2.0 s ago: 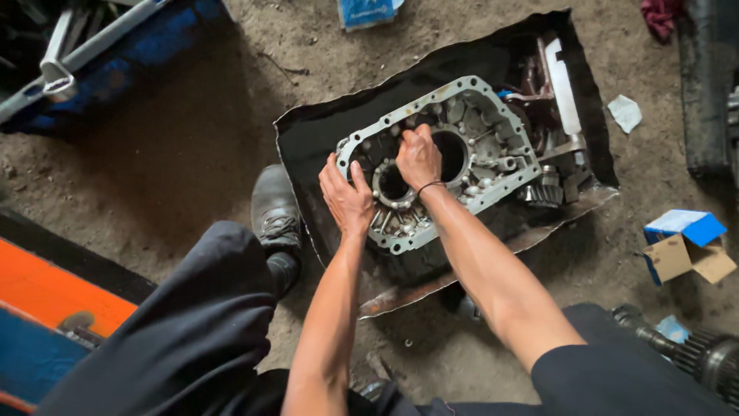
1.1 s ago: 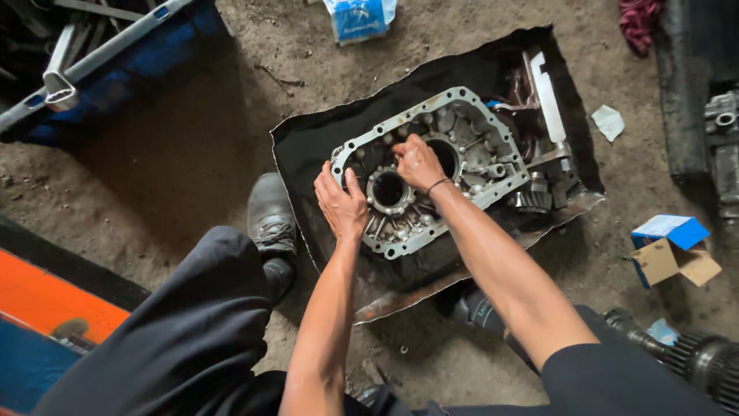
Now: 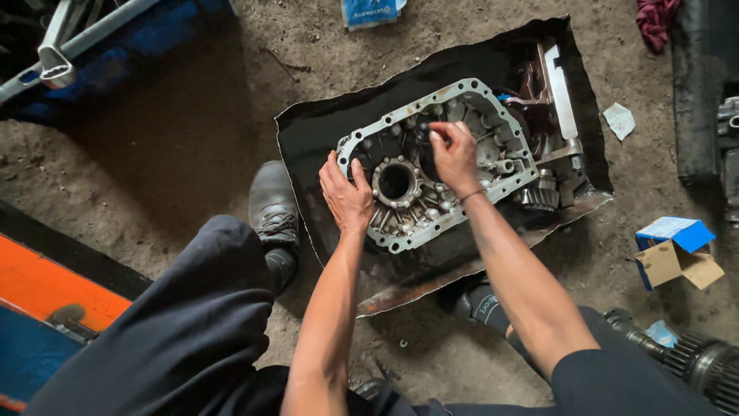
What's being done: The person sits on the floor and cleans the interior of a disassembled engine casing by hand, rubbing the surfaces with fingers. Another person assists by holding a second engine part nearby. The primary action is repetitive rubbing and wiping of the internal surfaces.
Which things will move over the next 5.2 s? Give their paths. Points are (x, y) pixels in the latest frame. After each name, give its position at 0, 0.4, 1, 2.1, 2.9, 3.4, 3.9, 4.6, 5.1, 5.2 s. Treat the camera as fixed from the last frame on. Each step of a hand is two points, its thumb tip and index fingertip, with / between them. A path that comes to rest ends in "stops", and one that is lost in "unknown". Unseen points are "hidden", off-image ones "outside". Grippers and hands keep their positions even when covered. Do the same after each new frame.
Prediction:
right hand: (432, 134)/(431, 128) (408, 146)/(411, 150) (408, 138)/(411, 139) (409, 151)/(409, 148) (409, 152)/(408, 148) (410, 153)/(409, 147) (410, 155)/(409, 151) (412, 148)/(412, 141) (453, 151)/(455, 145) (466, 151)/(469, 144)

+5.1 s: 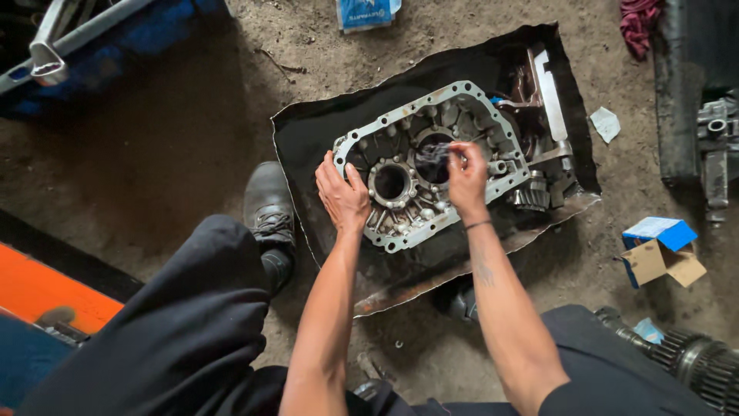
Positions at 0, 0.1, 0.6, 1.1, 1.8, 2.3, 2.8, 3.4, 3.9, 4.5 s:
dark oily rag: (433, 157) (437, 158) (411, 163) hidden hidden (409, 175) stops
right hand: (449, 152)/(451, 146) (461, 151)/(464, 145) (420, 138)/(422, 133) (403, 149)/(406, 137) (402, 150)/(406, 138) (409, 150)/(411, 146) (408, 142)/(409, 139) (406, 144)/(409, 143) (405, 138)/(413, 132) (414, 143)/(418, 138)

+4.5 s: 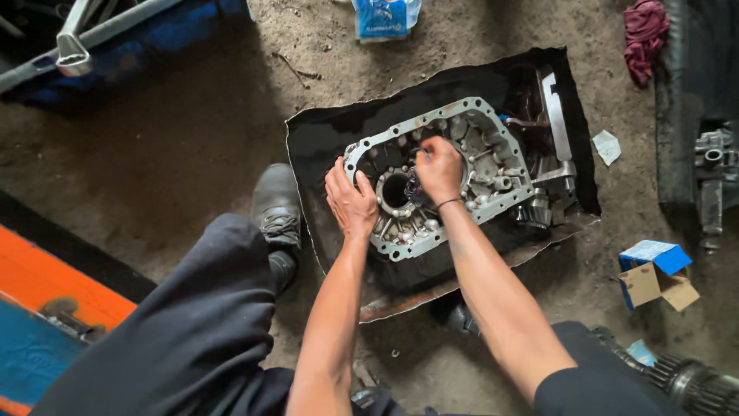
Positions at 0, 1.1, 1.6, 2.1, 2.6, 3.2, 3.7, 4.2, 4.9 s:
silver engine casing: (438, 178) (439, 174) (438, 172) (437, 178) (437, 175) (417, 161) (425, 197) (433, 215) (436, 213)
dark oily rag: (415, 181) hidden hidden hidden (429, 200) (416, 188) (410, 219) (426, 219) hidden
left hand: (360, 173)/(339, 159) (361, 170)/(341, 155) (360, 168)/(339, 153) (361, 170)/(342, 155) (359, 169)/(338, 153) (338, 191)/(315, 177) (339, 189)/(327, 172) (366, 186)/(333, 171) (376, 170)/(357, 166)
right hand: (420, 153)/(425, 149) (412, 160)/(415, 157) (413, 162)/(416, 155) (414, 157)/(416, 156) (441, 204)/(439, 197) (431, 201)/(428, 195) (413, 234)/(410, 230) (436, 210)/(432, 203) (411, 197)/(411, 195)

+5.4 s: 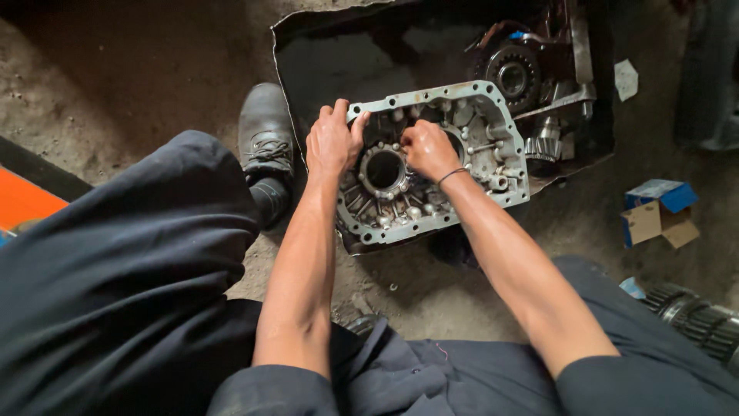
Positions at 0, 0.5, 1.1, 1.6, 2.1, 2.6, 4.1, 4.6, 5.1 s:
right hand: (406, 149)/(404, 146) (411, 146)/(410, 141) (407, 141)/(409, 134) (406, 141)/(410, 136) (405, 142)/(408, 137) (405, 140)/(406, 136) (401, 138)/(405, 132) stops

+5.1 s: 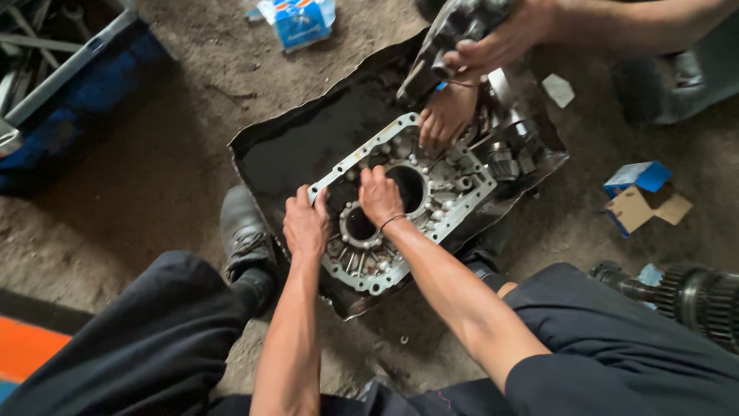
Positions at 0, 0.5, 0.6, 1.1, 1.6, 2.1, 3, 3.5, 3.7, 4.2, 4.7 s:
dark oily rag: hidden hidden hidden (458, 166) (443, 123) (443, 123) (443, 123) hidden hidden hidden hidden
right hand: (361, 188)/(364, 179) (367, 192)/(369, 188) (372, 184)/(373, 180) (474, 136)/(476, 130) (436, 166)/(436, 160) (391, 180)/(399, 176) (393, 158)/(387, 167) (397, 175)/(397, 172) (386, 175)/(387, 179) (399, 132)/(394, 146) (384, 162)/(376, 152)

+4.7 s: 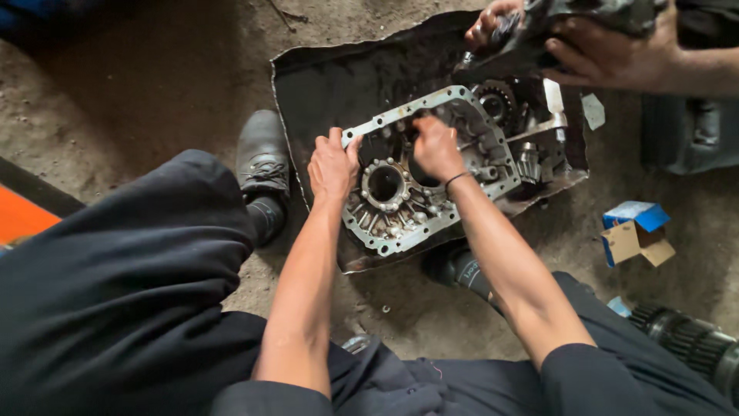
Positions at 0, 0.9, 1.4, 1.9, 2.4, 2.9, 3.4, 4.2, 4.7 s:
right hand: (421, 133)/(415, 120) (414, 158)/(412, 139) (409, 157)/(409, 131) (399, 165)/(393, 154) (407, 160)/(401, 142) (404, 150)/(406, 143) (409, 156)/(400, 131) (403, 155)/(404, 147) (408, 153)/(409, 148)

